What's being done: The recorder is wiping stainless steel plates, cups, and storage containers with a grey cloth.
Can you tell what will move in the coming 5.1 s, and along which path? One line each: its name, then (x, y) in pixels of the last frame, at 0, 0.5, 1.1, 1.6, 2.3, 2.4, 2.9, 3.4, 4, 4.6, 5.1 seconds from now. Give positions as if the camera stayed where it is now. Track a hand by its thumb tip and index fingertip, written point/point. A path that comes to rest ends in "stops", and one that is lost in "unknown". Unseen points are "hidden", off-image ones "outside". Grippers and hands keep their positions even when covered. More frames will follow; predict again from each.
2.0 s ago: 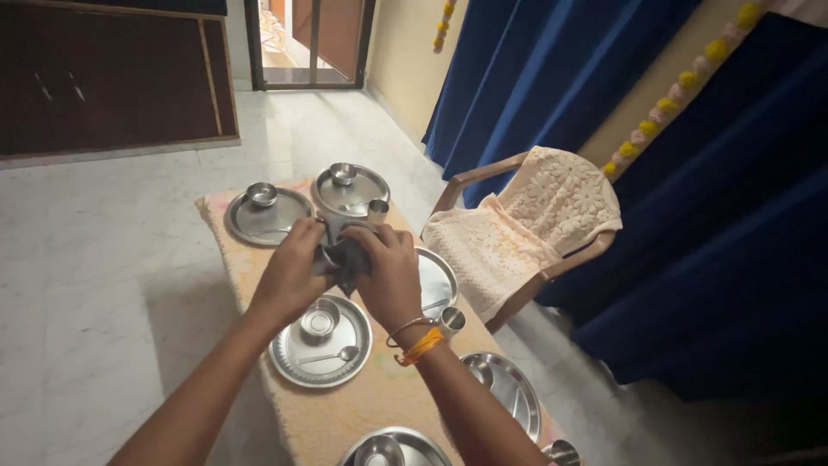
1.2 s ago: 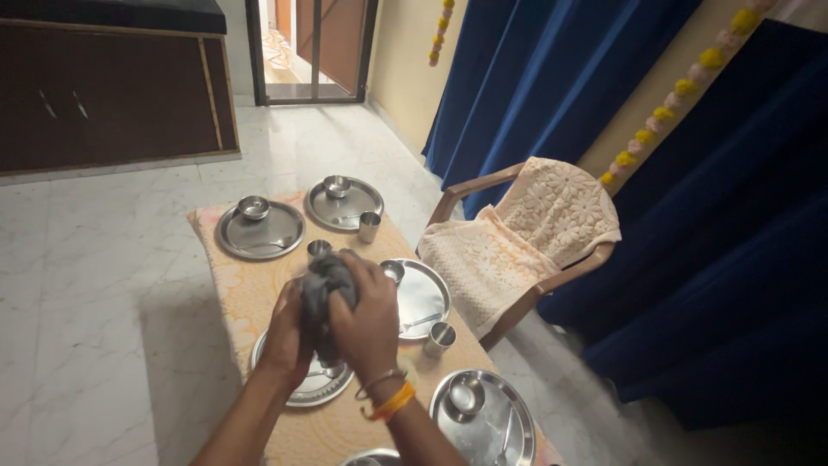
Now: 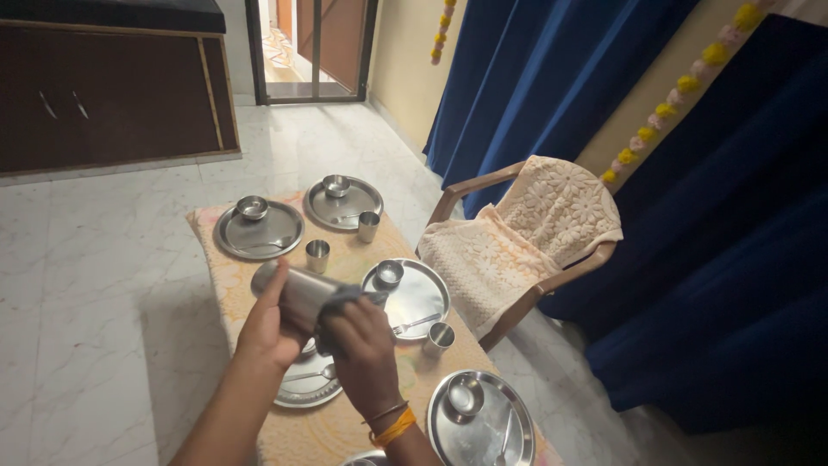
grey cloth: (339, 313) (312, 373) (362, 307) (337, 299) (316, 313) (303, 333) (331, 318) (333, 328) (380, 338) (380, 367) (386, 384)
smooth steel tumbler: (298, 294) (313, 298) (304, 301) (310, 321) (313, 281) (305, 282) (293, 297) (290, 301) (327, 312) (339, 355) (351, 381)
left hand: (280, 264)/(299, 269) (306, 275)/(308, 266) (292, 312)/(279, 289) (289, 305)/(312, 280) (283, 272)/(312, 273) (273, 260)/(313, 283) (273, 277)/(305, 284) (273, 280)/(300, 288) (314, 293)/(293, 302) (363, 376)/(323, 336) (362, 406)/(338, 356)
right hand: (334, 339)/(330, 318) (348, 322)/(337, 313) (351, 308)/(383, 280) (334, 313)/(344, 267) (325, 348)/(316, 296) (320, 372)/(302, 311) (330, 346)/(333, 304) (332, 361)/(330, 321) (387, 346)/(388, 309) (384, 365)/(388, 338) (392, 383)/(393, 358)

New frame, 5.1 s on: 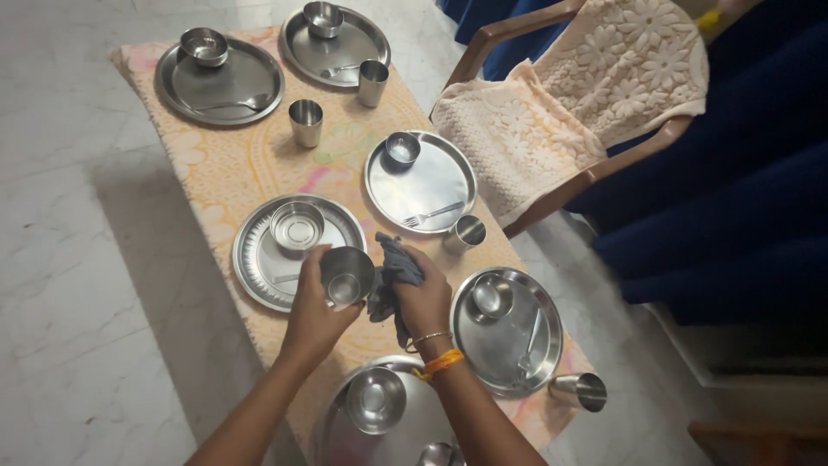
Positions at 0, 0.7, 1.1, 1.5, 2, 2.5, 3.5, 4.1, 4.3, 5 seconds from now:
grey cloth: (392, 278) (408, 294) (413, 297) (416, 297) (412, 298) (414, 290) (367, 219) (330, 154) (330, 144) (330, 146)
smooth steel tumbler: (345, 276) (371, 297) (366, 297) (379, 289) (378, 287) (375, 281) hidden hidden hidden hidden
left hand: (362, 305)/(326, 244) (376, 324)/(358, 276) (374, 326)/(354, 280) (384, 316)/(367, 273) (385, 316)/(366, 272) (372, 316)/(356, 262) (285, 258)/(274, 183) (260, 173)/(257, 123) (277, 151)/(276, 114) (293, 127)/(300, 124)
right hand: (400, 278)/(400, 246) (410, 294)/(415, 273) (420, 298)/(423, 272) (421, 298)/(423, 274) (419, 299)/(419, 275) (422, 291)/(424, 266) (375, 216)/(384, 180) (335, 153)/(351, 122) (334, 142)/(348, 119) (337, 140)/(349, 126)

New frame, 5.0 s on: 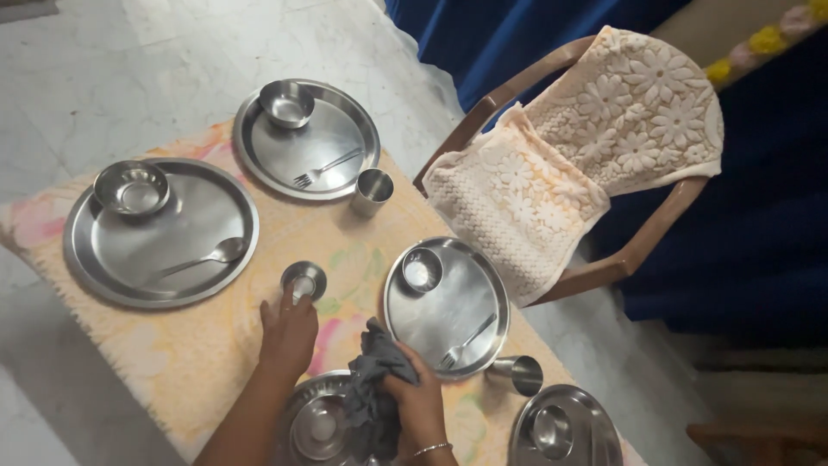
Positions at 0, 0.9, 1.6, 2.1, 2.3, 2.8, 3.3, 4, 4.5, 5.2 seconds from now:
grey cloth: (375, 386) (203, 450) outside (311, 381) (303, 432) (120, 461) (271, 424) (204, 372) (293, 399) (280, 341)
ribbed steel tumbler: (303, 283) hidden (223, 283) (253, 318) (258, 319) (198, 243) (220, 344) (207, 289) (243, 309) (214, 240)
left hand: (305, 325)/(310, 315) (243, 294)/(241, 363) (127, 230)/(170, 319) (76, 239)/(128, 302) (62, 230)/(162, 291) (97, 212)/(153, 274) (33, 245)/(79, 286) (90, 188)/(153, 300) (63, 178)/(121, 247) outside/(114, 203)
right hand: (383, 381)/(388, 342) outside/(245, 377) outside/(234, 384) (329, 287)/(275, 281) (331, 321)/(286, 322) outside/(125, 375) (295, 322)/(245, 329) (196, 381)/(259, 277) (340, 301)/(271, 294) (323, 248)/(269, 244)

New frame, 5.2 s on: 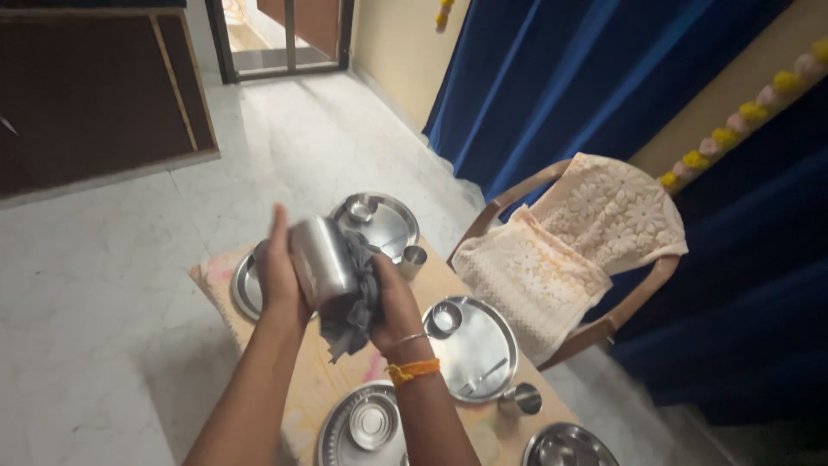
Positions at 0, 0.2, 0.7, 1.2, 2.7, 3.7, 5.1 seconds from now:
grey cloth: (354, 298) (343, 308) (340, 274) (345, 292) (308, 390) (417, 308) (411, 311)
ribbed steel tumbler: (322, 263) (310, 263) (315, 277) hidden (293, 342) (337, 311) (340, 295)
left hand: (276, 208)/(307, 231) (258, 228)/(286, 250) (286, 246)/(333, 249) (295, 273)/(327, 271) (270, 326)/(305, 315) (320, 314)/(310, 300) (323, 283)/(323, 282)
right hand: (377, 255)/(354, 255) (375, 265)/(353, 258) (336, 303)/(347, 255) (345, 306)/(350, 260) (308, 416)/(308, 363) (417, 302)/(423, 261) (403, 332)/(425, 260)

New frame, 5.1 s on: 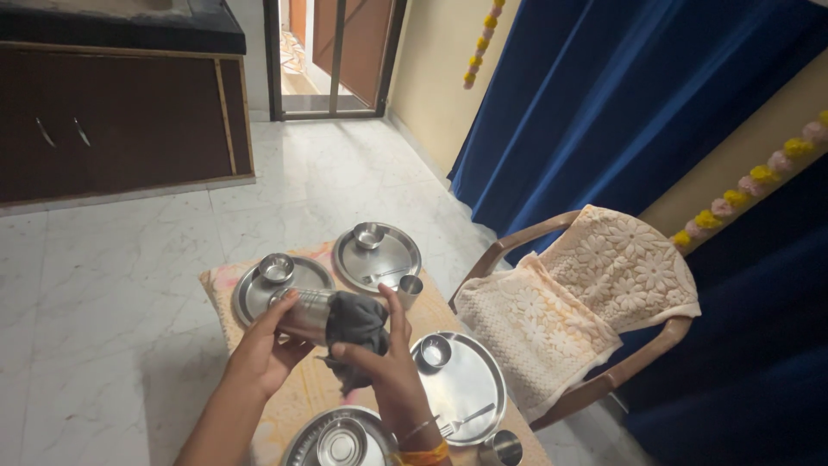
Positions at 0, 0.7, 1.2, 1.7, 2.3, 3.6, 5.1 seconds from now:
grey cloth: (356, 333) (329, 332) (352, 345) (354, 320) (350, 276) (334, 306) (322, 296)
ribbed steel tumbler: (305, 315) (312, 303) (340, 301) (344, 291) (332, 255) (320, 278) (299, 267)
left hand: (289, 300)/(292, 301) (299, 278)/(306, 284) (323, 289)/(326, 270) (311, 259)/(334, 275) (324, 229)/(328, 254) (318, 248)/(327, 258) (292, 236)/(298, 257)
right hand: (339, 351)/(383, 286) (330, 345)/(340, 306) (361, 322)/(345, 314) (347, 325)/(349, 316) (339, 282)/(352, 262) (325, 310)/(337, 295) (342, 319)/(332, 293)

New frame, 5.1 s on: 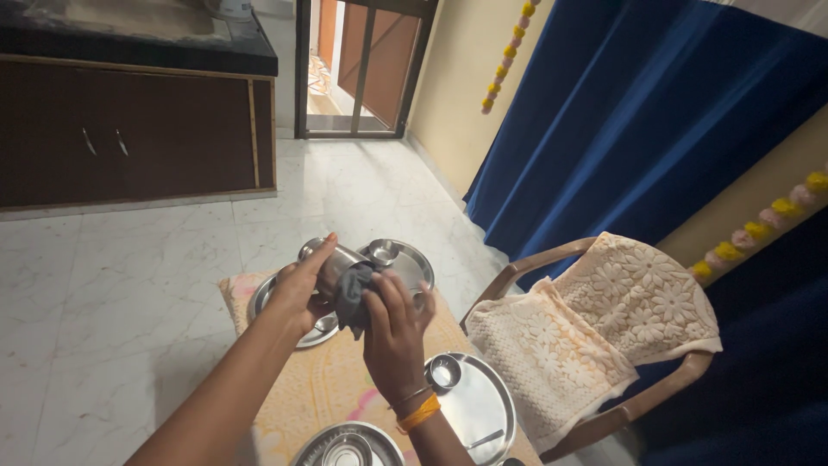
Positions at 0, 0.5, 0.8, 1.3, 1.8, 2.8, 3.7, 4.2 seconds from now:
grey cloth: (356, 294) (365, 296) (365, 304) (362, 320) (366, 312) (365, 316) (362, 320) (364, 330)
ribbed steel tumbler: (334, 267) (336, 267) (343, 270) (342, 275) (340, 280) (342, 277) (340, 281) (343, 284)
left hand: (330, 237)/(332, 257) (340, 244)/(336, 264) (350, 247)/(325, 262) (332, 261)/(333, 253) (338, 246)/(339, 265) (311, 253)/(329, 257) (339, 266)/(328, 262) (323, 272)/(336, 277)
right hand: (372, 318)/(367, 291) (362, 314)/(355, 283) (358, 314)/(391, 280) (380, 299)/(367, 293) (361, 320)/(366, 288) (368, 311)/(411, 289) (366, 314)/(422, 280) (375, 320)/(393, 301)

